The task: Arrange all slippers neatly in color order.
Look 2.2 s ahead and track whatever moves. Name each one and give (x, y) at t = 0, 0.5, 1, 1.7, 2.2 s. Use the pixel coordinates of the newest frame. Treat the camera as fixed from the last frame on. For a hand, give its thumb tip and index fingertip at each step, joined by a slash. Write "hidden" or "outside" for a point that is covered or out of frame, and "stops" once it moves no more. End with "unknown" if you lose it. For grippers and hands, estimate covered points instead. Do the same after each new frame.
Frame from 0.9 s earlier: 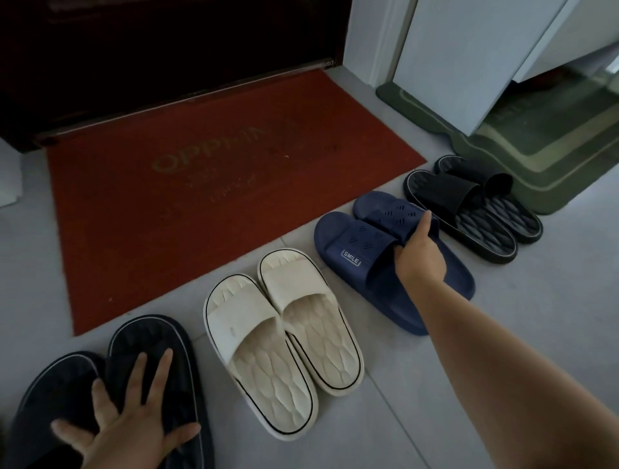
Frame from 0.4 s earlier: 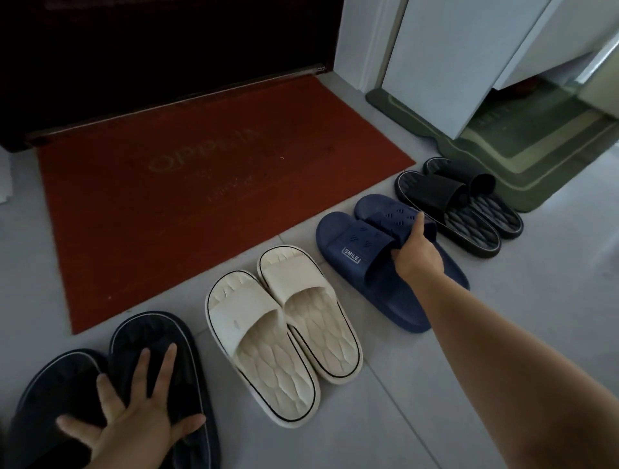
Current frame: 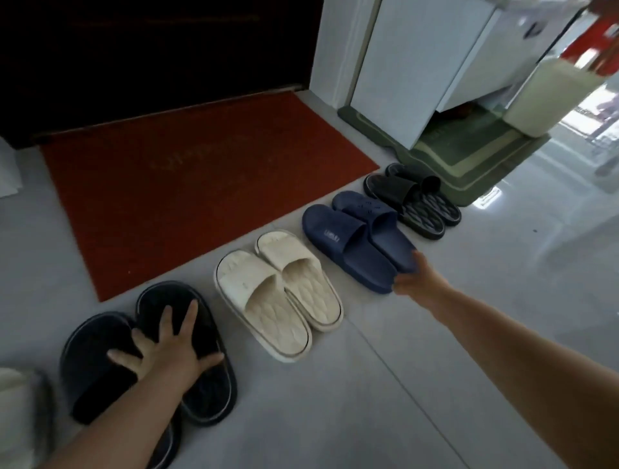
pair of small black quilted slippers: (412, 199) (412, 199) (416, 198) (421, 194) (436, 190)
left hand: (227, 347)/(187, 295) (352, 292)/(317, 250) (406, 236)/(398, 212) (407, 221)/(392, 198) (349, 262)/(330, 224)
right hand: (391, 281)/(408, 252) (429, 261)/(432, 236) (415, 194)/(421, 189) (416, 204)/(422, 186) (377, 249)/(371, 213)

